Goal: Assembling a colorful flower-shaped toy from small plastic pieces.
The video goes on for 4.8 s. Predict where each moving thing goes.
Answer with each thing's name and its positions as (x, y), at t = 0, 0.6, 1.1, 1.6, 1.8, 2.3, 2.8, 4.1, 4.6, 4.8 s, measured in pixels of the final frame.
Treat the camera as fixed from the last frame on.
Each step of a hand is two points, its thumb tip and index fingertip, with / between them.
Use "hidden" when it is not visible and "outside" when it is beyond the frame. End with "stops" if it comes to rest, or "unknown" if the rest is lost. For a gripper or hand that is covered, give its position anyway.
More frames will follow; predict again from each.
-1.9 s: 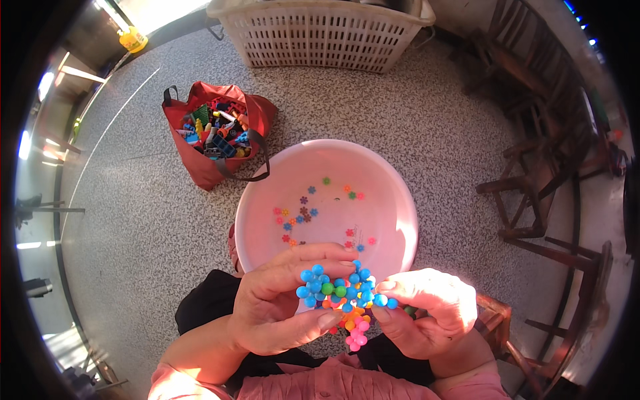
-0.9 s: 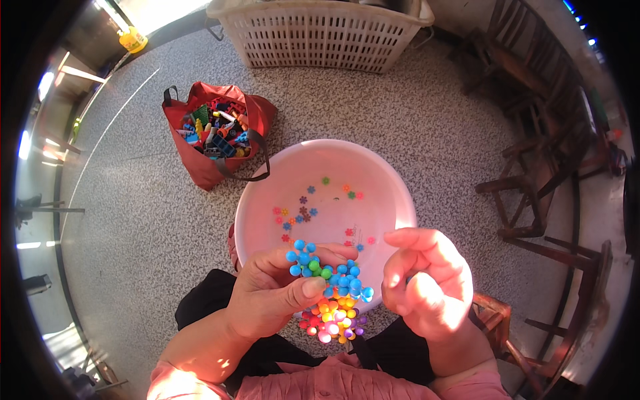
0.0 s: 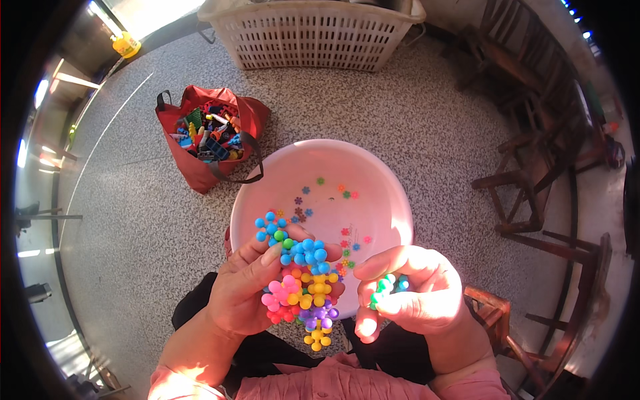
multicolored flower-piece assembly: (302, 280) (321, 309) (309, 309) (320, 312) (320, 314) (323, 316) (325, 315) (290, 311) (299, 311) (303, 310)
blue flower piece: (316, 258) (348, 296) (331, 291) (350, 303) (351, 304) (342, 310) (352, 305) hidden hidden hidden
green flower piece: (384, 290) (385, 309) (382, 295) (382, 302) (382, 303) (381, 307) (373, 304) (337, 298) (341, 292) (345, 291)
blue flower piece: (402, 284) (415, 308) (418, 298) (425, 293) (424, 294) (421, 297) (417, 299) (397, 281) (383, 297) (377, 303)
left hand: (266, 252)/(303, 232) (322, 331)/(318, 265) (299, 342)/(304, 261) (313, 333)/(325, 276) (314, 334)/(326, 280) (322, 335)/(332, 292) (319, 329)/(331, 291) (307, 349)/(317, 277) (322, 344)/(324, 272) (326, 340)/(327, 268)
right hand: (386, 305)/(360, 271) (368, 324)/(378, 295) (378, 311)/(388, 277) (393, 315)/(396, 289) (391, 319)/(397, 293) (383, 324)/(392, 298) (378, 322)/(383, 298) (399, 282)/(377, 262) (373, 317)/(382, 284) (368, 317)/(382, 295)

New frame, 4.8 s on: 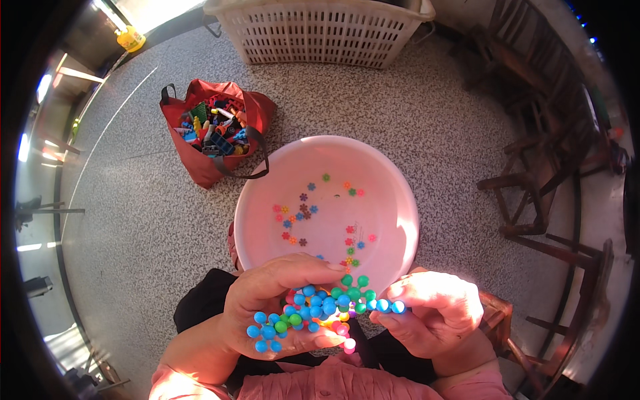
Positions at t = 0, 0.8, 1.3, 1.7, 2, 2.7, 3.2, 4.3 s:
multicolored flower-piece assembly: (310, 312) (314, 307) (313, 309) (281, 262) (213, 229) (201, 229) (239, 271) (316, 333)
green flower piece: (354, 293) (352, 288) (351, 290) (301, 229) (211, 179) (192, 180) (248, 214) (321, 287)
blue flower piece: (386, 306) (369, 299) (365, 298) (321, 238) (230, 173) (206, 167) (270, 206) (357, 284)
left hand: (332, 342)/(336, 270) (338, 333)/(341, 269) (334, 336)/(336, 270) (289, 279)/(296, 215) (182, 229)/(218, 188) (175, 232)/(216, 176) (223, 322)/(266, 204) (316, 368)/(354, 291)
right hand: (376, 320)/(392, 298) (367, 309)/(378, 300) (363, 310)/(377, 302) (379, 273)/(391, 226) (355, 248)/(350, 242) (331, 293)/(333, 284) (319, 271)/(320, 276) (419, 309)/(413, 288)

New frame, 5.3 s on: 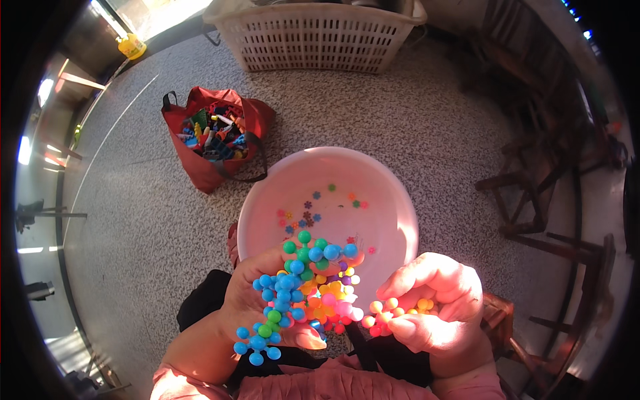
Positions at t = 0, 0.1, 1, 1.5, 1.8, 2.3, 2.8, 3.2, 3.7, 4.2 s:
multicolored flower-piece assembly: (302, 295) (303, 295) (318, 310) (316, 299) (308, 296) (301, 294) (308, 304) (313, 305) (320, 308) (322, 304)
green flower piece: (304, 252) (303, 254) (322, 274) (315, 260) (308, 256) (302, 251) (315, 263) (316, 268) (324, 277) (329, 271)
blue flower piece: (332, 253) (332, 257) (354, 273) (343, 256) (335, 250) (329, 248) (344, 260) (345, 264) (352, 268) (353, 264)
red flower piece: (384, 317) (385, 317) (379, 319) (371, 307) (366, 305) (363, 305) (361, 316) (362, 309) (358, 302) (359, 300)
yellow flower piece: (424, 306) (425, 306) (417, 300) (409, 288) (403, 289) (391, 290) (393, 260) (391, 290) (375, 306) (371, 301)
left hand: (317, 349)/(332, 256) (314, 346)/(323, 256) (317, 332)/(327, 294) (320, 330)/(328, 286) (312, 325)/(325, 280) (296, 335)/(319, 267) (298, 343)/(321, 287) (304, 337)/(315, 299) (319, 338)/(318, 295) (319, 330)/(322, 293)
right hand: (387, 325)/(395, 296) (388, 329)/(396, 296) (384, 318)/(387, 301) (382, 301)/(379, 293) (376, 296)/(370, 287) (378, 301)/(359, 282) (399, 271)/(382, 245) (388, 323)/(388, 269) (372, 333)/(375, 287) (373, 326)/(373, 291)

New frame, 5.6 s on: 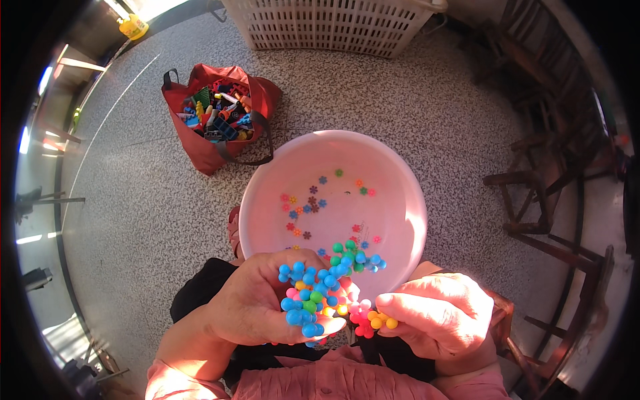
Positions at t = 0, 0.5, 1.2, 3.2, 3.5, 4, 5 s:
multicolored flower-piece assembly: (328, 292) (330, 292) (329, 293) (316, 283) (305, 275) (298, 269) (335, 325)
green flower piece: (349, 253) (350, 253) (352, 256) (344, 239) (333, 224) (325, 217) (335, 299)
blue flower piece: (370, 262) (372, 262) (373, 265) (368, 248) (360, 230) (350, 225) (363, 286)
red flower piece: (362, 322) (363, 321) (365, 323) (355, 318) (344, 312) (319, 298) (384, 322)
yellow flower piece: (382, 320) (375, 320) (382, 319) (364, 298) (350, 283) (320, 266) (395, 323)
left hand: (327, 336)/(332, 293) (328, 335)/(335, 293) (331, 334)/(336, 292) (316, 304)/(337, 270) (280, 287)/(333, 238) (265, 268)/(319, 230) (324, 351)/(346, 312)
right hand: (378, 327)/(384, 304) (381, 322)/(384, 303) (392, 320)/(389, 301) (385, 303)/(386, 276) (357, 315)/(352, 277) (356, 315)/(360, 279) (459, 280)/(449, 248)

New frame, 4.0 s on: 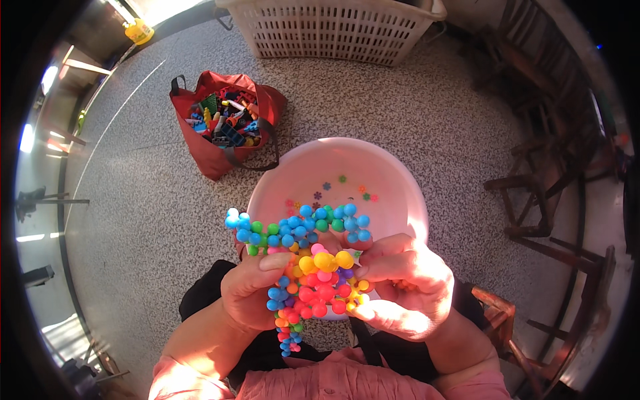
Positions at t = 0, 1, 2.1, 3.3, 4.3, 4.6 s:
multicolored flower-piece assembly: (305, 265) (340, 316) (335, 309) (331, 249) (343, 307) (343, 310)
green flower piece: (330, 217) (340, 291) (326, 285) (317, 222) (337, 297) (337, 309)
blue flower piece: (353, 224) (365, 279) (350, 266) (325, 204) (353, 270) (352, 280)
red flower piece: (325, 292) (386, 313) (373, 291) hidden hidden (363, 251)
yellow flower piece: (326, 262) (396, 314) (385, 290) (365, 231) (385, 270) (383, 267)
joined blue and yellow flower pieces: hidden (441, 280) (446, 274) (445, 250) (428, 313) (420, 319)
left hand: (275, 263)/(324, 230) (330, 341)/(351, 303) (316, 372)/(352, 307) (331, 305)/(354, 222) (345, 363)/(342, 308) (349, 347)/(340, 308)
right hand: (359, 309)/(363, 273) (455, 274)/(444, 244) (463, 273)/(442, 264) (432, 253)/(433, 229) (412, 339)/(430, 291) (406, 349)/(416, 307)

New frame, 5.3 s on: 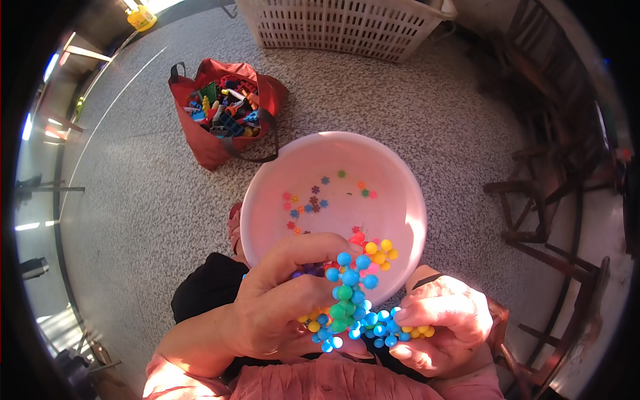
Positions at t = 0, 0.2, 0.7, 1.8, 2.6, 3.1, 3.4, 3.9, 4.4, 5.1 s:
multicolored flower-piece assembly: (348, 300) (352, 301) (356, 292) (349, 259) (366, 251) (366, 266) (343, 268) (337, 257) (338, 282) (348, 281)
green flower piece: (341, 309) (347, 307) (355, 296) (332, 203) (354, 233) (356, 257) (321, 266) (322, 254) (324, 303) (355, 303)
blue flower piece: (351, 277) (356, 275) (359, 267) (348, 197) (344, 207) (343, 229) (309, 241) (295, 231) (302, 278) (338, 282)
red flower piece: (359, 242) (361, 247) (362, 237) hidden hidden hidden hidden hidden (302, 236) (310, 236)
yellow flower piece: (381, 254) (382, 258) (382, 247) hidden (371, 201) (364, 211) (340, 219) (315, 204) (323, 229) (333, 231)
joined blue and yellow flower pieces: (402, 329) (402, 327) (398, 315) (374, 216) (411, 239) (420, 250) (383, 258) (385, 220) (391, 271) (397, 267)
orange flower piece: hidden hidden hidden (424, 250) (399, 286) (409, 276) (415, 270) (423, 261) (443, 279) (401, 300)
left hand: (358, 330)/(346, 294) (358, 333)/(348, 293) (363, 317)/(354, 284) (302, 295)/(353, 224) (339, 296)/(310, 195) (327, 305)/(336, 209) (337, 316)/(350, 240) (317, 335)/(346, 246) (330, 363)/(358, 275) (356, 340)/(363, 262)
right hand: (386, 342)/(402, 319) (384, 339)/(398, 313) (383, 329)/(396, 301) (427, 252)/(414, 208) (386, 309)/(393, 226) (389, 317)/(378, 245) (379, 303)/(370, 235) (440, 262)/(425, 239) (451, 285)/(447, 263) (393, 316)/(403, 297)

